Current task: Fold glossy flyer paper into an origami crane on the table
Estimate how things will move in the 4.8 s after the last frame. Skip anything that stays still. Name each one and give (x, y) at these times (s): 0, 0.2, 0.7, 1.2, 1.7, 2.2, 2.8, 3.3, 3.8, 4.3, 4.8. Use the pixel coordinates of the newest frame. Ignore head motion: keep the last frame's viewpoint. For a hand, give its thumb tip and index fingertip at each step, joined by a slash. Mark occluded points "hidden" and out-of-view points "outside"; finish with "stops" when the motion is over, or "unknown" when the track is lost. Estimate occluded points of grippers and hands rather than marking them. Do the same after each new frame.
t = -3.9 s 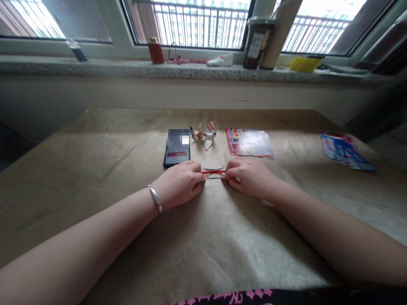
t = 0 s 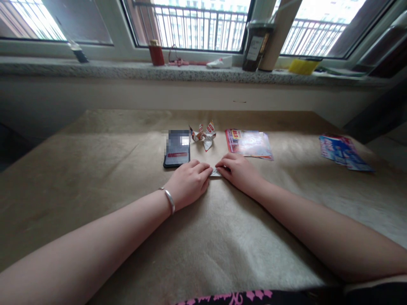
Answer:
left hand: (210, 178)/(213, 171) (209, 178)/(212, 172) (210, 177)/(207, 176) (211, 179)/(204, 180) (207, 180)/(201, 183) (205, 181)/(199, 182) (206, 177)/(208, 180) (209, 179)/(210, 183) (209, 177)/(209, 180) (211, 178)/(208, 181) (211, 181)/(209, 183)
right hand: (217, 168)/(217, 170) (218, 171)/(218, 169) (217, 175)/(217, 175) (214, 178)/(216, 178) (223, 177)/(223, 177) (226, 176)/(228, 179) (224, 182)/(218, 181) (220, 181)/(219, 182) (217, 177)/(218, 178) (218, 178)/(216, 179) (215, 180)/(217, 182)

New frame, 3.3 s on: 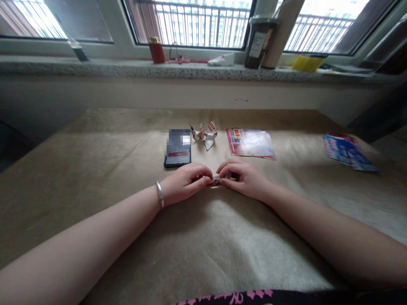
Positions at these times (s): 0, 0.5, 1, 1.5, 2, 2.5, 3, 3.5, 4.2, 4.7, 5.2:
left hand: (209, 179)/(211, 182) (210, 177)/(210, 180) (212, 178)/(209, 181) (212, 181)/(209, 183) (211, 181)/(210, 183) (212, 187)/(213, 187) (211, 192)/(215, 187) (210, 193)/(217, 189) (209, 190)/(218, 185) (209, 189)/(219, 182) (209, 186)/(216, 183)
right hand: (221, 181)/(220, 182) (218, 176)/(219, 178) (219, 178)/(217, 178) (216, 179)/(218, 182) (220, 187)/(221, 189) (223, 177)/(220, 177) (224, 176)/(219, 178) (226, 178)/(220, 177) (221, 174)/(215, 165) (220, 177)/(216, 165) (222, 179)/(219, 178)

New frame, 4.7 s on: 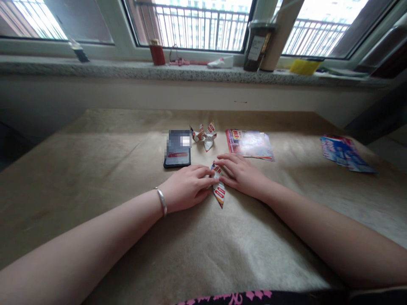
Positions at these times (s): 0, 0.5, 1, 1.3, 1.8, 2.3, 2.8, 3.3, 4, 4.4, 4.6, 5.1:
left hand: (209, 190)/(219, 183) (209, 187)/(216, 184) (209, 186)/(212, 184) (207, 184)/(212, 182) (209, 184)/(212, 183) (209, 184)/(212, 184) (209, 190)/(212, 185) (212, 186)/(211, 184) (211, 184)/(208, 183) (211, 183)/(205, 183) (210, 182)/(205, 182) (211, 182)/(208, 181)
right hand: (220, 178)/(215, 166) (221, 180)/(218, 180) (222, 183)/(220, 183) (221, 187)/(220, 185) (221, 184)/(220, 184) (222, 188)/(219, 187) (224, 182)/(220, 185) (222, 185)/(220, 184) (220, 183)/(220, 184) (218, 185)/(218, 185) (217, 184)/(219, 183) (220, 180)/(216, 180)

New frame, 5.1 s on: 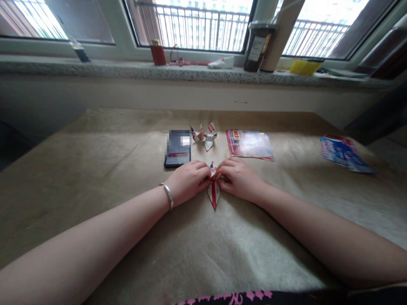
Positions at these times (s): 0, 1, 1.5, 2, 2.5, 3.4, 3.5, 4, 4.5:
left hand: (212, 181)/(208, 180) (211, 178)/(208, 178) (210, 178)/(211, 174) (213, 178)/(214, 177) (210, 179)/(213, 176) (201, 185)/(213, 185) (200, 185)/(213, 185) (197, 183)/(213, 184) (212, 189)/(209, 189)
right hand: (220, 180)/(217, 180) (217, 176)/(222, 178) (215, 175)/(218, 171) (216, 175)/(218, 170) (216, 180)/(217, 179) (220, 183)/(218, 185) stops

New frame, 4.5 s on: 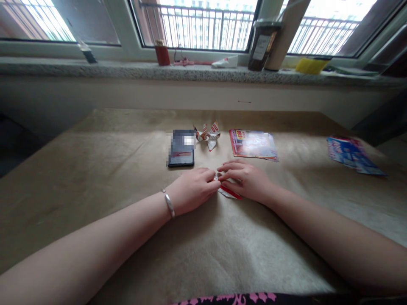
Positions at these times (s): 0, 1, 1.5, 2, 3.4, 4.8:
right hand: (223, 182)/(220, 183) (220, 183)/(220, 183) (228, 193)/(223, 191) (230, 179)/(222, 184) (228, 185)/(226, 184) (227, 185)/(224, 183)

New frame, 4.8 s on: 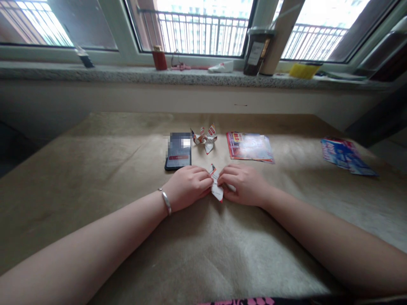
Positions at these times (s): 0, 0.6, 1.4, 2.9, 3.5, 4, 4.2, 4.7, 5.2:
red and white folded flyer paper: (216, 185) (215, 176) (216, 175) (214, 175) (213, 176) stops
left hand: (213, 188)/(209, 187) (211, 185)/(211, 186) (210, 181)/(210, 182) (211, 182)/(211, 184) (211, 183)/(212, 183) (206, 188)/(213, 184) (203, 186)/(214, 186) (199, 188)/(212, 185) (208, 189)/(216, 189)
right hand: (223, 189)/(220, 187) (221, 183)/(220, 186) (222, 182)/(218, 183) (216, 178)/(222, 179) (219, 181)/(218, 183) (221, 184)/(218, 186) (222, 184)/(218, 187) (223, 187)/(219, 189) (222, 182)/(220, 183)

